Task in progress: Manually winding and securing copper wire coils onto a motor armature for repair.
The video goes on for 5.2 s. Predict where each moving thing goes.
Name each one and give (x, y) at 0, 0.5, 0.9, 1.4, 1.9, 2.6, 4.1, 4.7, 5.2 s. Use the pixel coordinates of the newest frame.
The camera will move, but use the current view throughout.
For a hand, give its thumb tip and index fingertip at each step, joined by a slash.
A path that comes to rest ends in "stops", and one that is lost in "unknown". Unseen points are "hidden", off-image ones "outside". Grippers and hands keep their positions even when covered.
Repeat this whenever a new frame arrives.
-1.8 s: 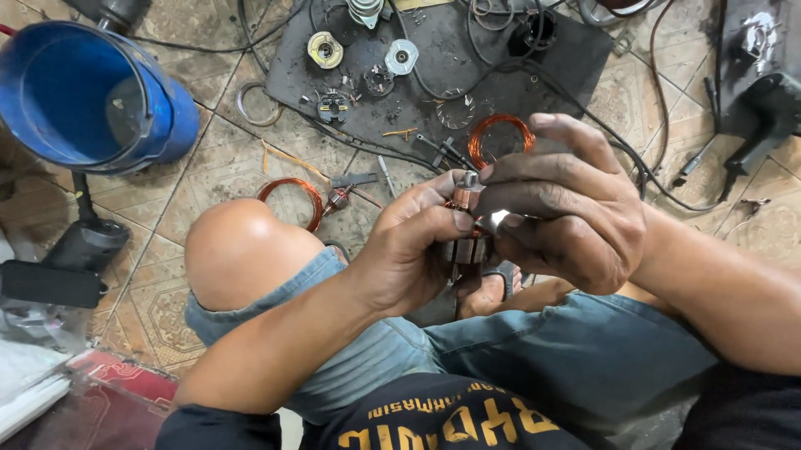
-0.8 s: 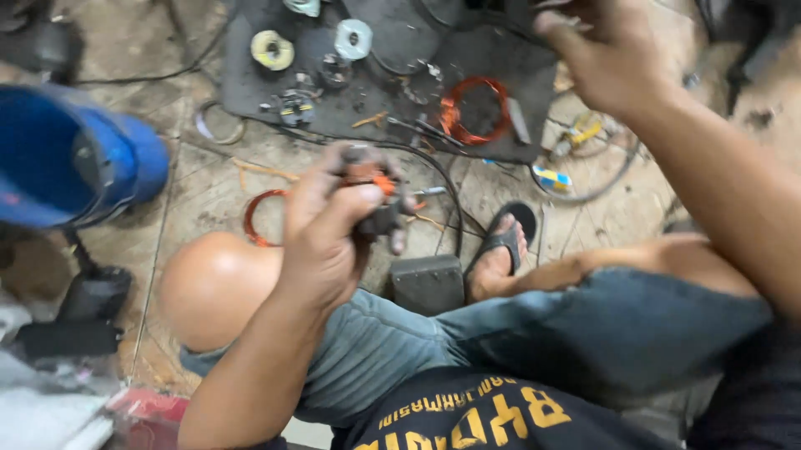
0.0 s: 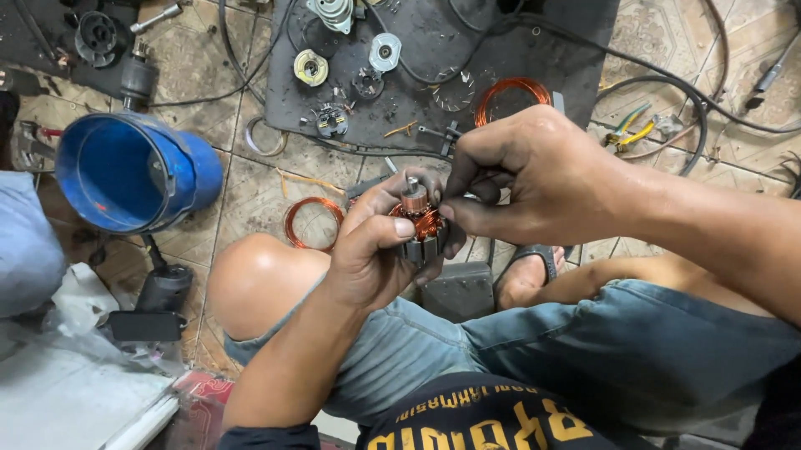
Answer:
copper-wound motor armature: (419, 222) (418, 224) (413, 222) (403, 224) (400, 238) (399, 221) (367, 253) (354, 264) (370, 221)
loose strand of copper wire: (461, 198) (470, 202) (468, 174) (466, 136) (491, 126) (508, 156) (441, 244) (418, 223) (414, 233)
left hand: (403, 231)/(437, 185) (399, 231)/(433, 190) (403, 232)/(425, 200) (416, 246)/(419, 204) (400, 258)/(407, 218) (417, 232)/(410, 196) (408, 269)/(385, 243) (343, 256)/(358, 241) (267, 181)/(370, 184)
right hand: (463, 215)/(465, 208) (465, 220)/(474, 204) (456, 221)/(492, 204) (454, 223)/(484, 212) (443, 236)/(488, 228) (462, 233)/(460, 212) (458, 251)/(497, 244) (443, 219)/(473, 213) (418, 224)/(419, 206)

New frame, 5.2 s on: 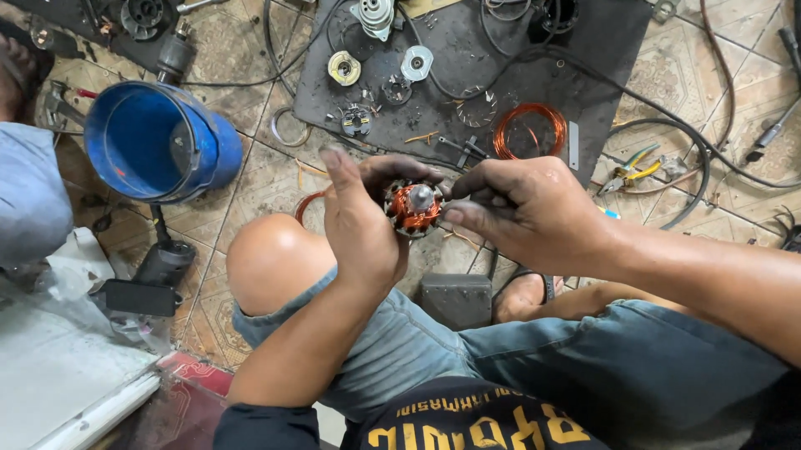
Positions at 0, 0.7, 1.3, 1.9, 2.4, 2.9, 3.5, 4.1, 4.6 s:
copper-wound motor armature: (413, 207) (421, 225) (412, 236) (415, 236) (405, 202) (410, 156) (486, 187) (462, 230) (455, 215)
left hand: (321, 157)/(417, 173) (431, 249)/(448, 218) (426, 255)/(435, 233) (428, 255)/(422, 235) (406, 200)/(397, 182) (379, 172)/(405, 121) (482, 259)/(473, 132) (495, 259)/(483, 199) (488, 239)/(470, 174)
right hand: (456, 217)/(459, 200) (463, 236)/(486, 222) (477, 230)/(518, 224) (466, 234)/(489, 239) (439, 225)/(446, 257) (444, 214)/(447, 145) (534, 217)/(492, 147) (510, 213)/(479, 184) (500, 195)/(488, 178)

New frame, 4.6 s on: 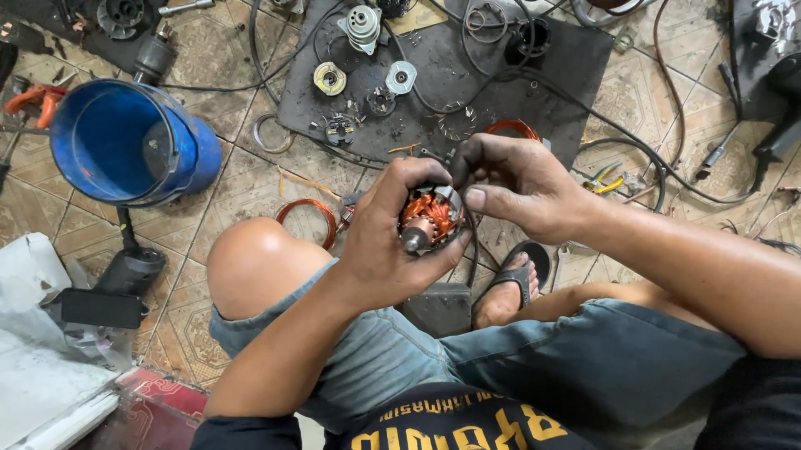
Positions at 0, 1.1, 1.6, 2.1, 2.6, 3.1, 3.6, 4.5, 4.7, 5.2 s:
copper-wound motor armature: (431, 216) (428, 223) (403, 230) (374, 185) (393, 156) (434, 180) (428, 203) (435, 209) (429, 211) (416, 206)
loose strand of copper wire: hidden (455, 196) (442, 196) (417, 160) hidden hidden hidden hidden hidden hidden
left hand: (461, 240)/(445, 176) (457, 245)/(455, 192) (427, 240)/(438, 202) (386, 193)/(393, 154) (409, 191)/(388, 102) (440, 222)/(413, 137) (447, 232)/(432, 153) (452, 230)/(437, 162) (450, 234)/(433, 162) (447, 239)/(426, 160)
right hand: (471, 199)/(460, 184) (457, 211)/(476, 202) (449, 210)/(481, 212) (450, 188)/(432, 170) (451, 196)/(436, 147) (477, 190)/(467, 156) (467, 205)/(452, 175) (466, 202)/(455, 175) (468, 199)/(455, 178) (471, 199)/(455, 182)

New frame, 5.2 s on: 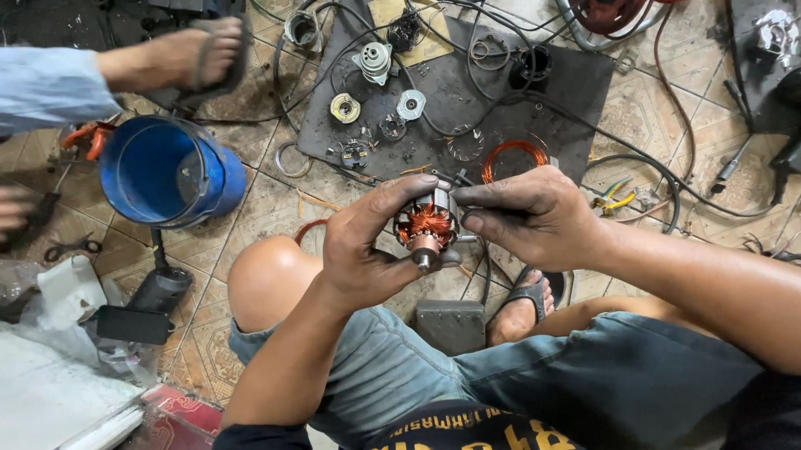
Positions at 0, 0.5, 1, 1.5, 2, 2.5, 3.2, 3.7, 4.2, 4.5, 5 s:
copper-wound motor armature: (427, 224) (426, 231) (432, 225) (433, 226) (434, 229) (415, 237) (416, 220) (409, 206) (350, 181) (323, 187) (331, 175)
loose strand of copper wire: hidden (451, 199) (457, 196) (504, 211) (506, 209) (451, 212) (455, 211) (440, 206) (434, 179) (436, 178) (435, 169)
left hand: (455, 253)/(435, 180) (463, 259)/(436, 186) (459, 253)/(427, 175) (458, 259)/(428, 183) (456, 262)/(426, 188) (453, 257)/(407, 186) (447, 275)/(407, 181) (419, 257)/(406, 165) (386, 240)/(339, 138) (342, 246)/(309, 137) (337, 205)/(330, 150)
right hand: (477, 217)/(462, 202) (476, 233)/(465, 208) (474, 230)/(470, 209) (484, 254)/(467, 237) (487, 254)/(474, 233) (472, 244)/(467, 220) (468, 241)/(467, 219) (463, 242)/(455, 215) (486, 203)/(474, 202) (487, 189)/(481, 183) (480, 190)/(472, 178)

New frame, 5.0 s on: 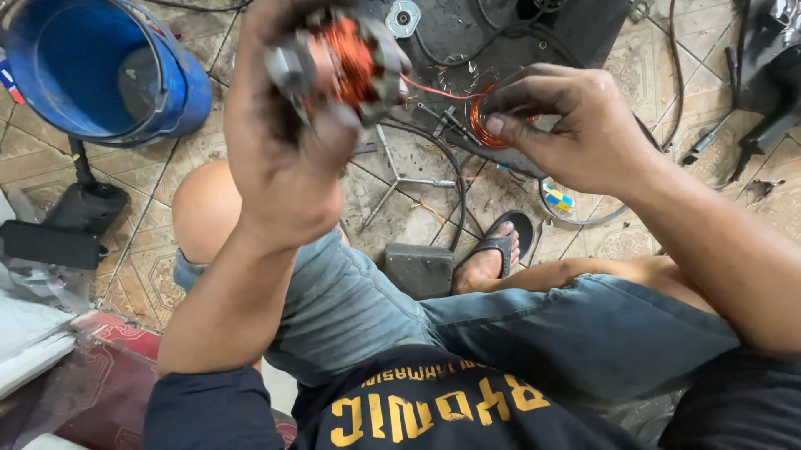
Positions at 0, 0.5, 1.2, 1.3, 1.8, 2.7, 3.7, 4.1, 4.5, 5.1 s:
copper-wound motor armature: (340, 67) (393, 15) (376, 25) (368, 23) (353, 14) (487, 102) (475, 83) (483, 124) (494, 140) (494, 102)
loose strand of copper wire: (448, 95) (439, 92) (371, 92) (371, 89) (374, 57) hidden (517, 87) (513, 88) (516, 91) hidden
left hand: (348, 113)/(340, 31) outside outside outside outside (472, 51)/(497, 7) (448, 145)/(498, 13) (456, 179)/(526, 66) (466, 186)/(522, 97) (474, 156)/(513, 46)
right hand: (497, 127)/(491, 112) (491, 144)/(486, 136) (478, 171)/(443, 111) (463, 171)/(434, 121) (458, 177)/(445, 169) (503, 170)/(481, 66) (527, 103)/(526, 83) (525, 123)/(520, 105) (528, 128)/(524, 112) (508, 153)/(516, 94)

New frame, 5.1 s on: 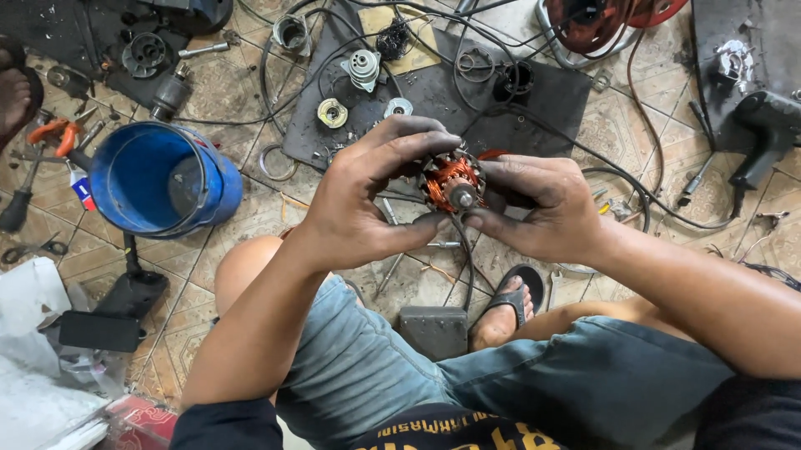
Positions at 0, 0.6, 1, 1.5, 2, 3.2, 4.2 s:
copper-wound motor armature: (453, 183) (449, 188) (449, 206) (459, 227) (446, 194) (453, 190) (468, 212)
loose strand of copper wire: hidden hidden (533, 155) (542, 156) hidden (518, 209) (570, 172)
left hand: (440, 226)/(455, 146) (465, 231)/(463, 140) (453, 246)/(469, 165) (476, 259)/(484, 190) (463, 239)/(456, 148) (444, 226)/(466, 151) (455, 254)/(486, 188)
right hand: (475, 219)/(472, 174) (476, 209)/(478, 174) (495, 209)/(483, 189) (503, 210)/(482, 186) (486, 227)/(471, 210) (500, 230)/(485, 220) (495, 227)/(504, 216)

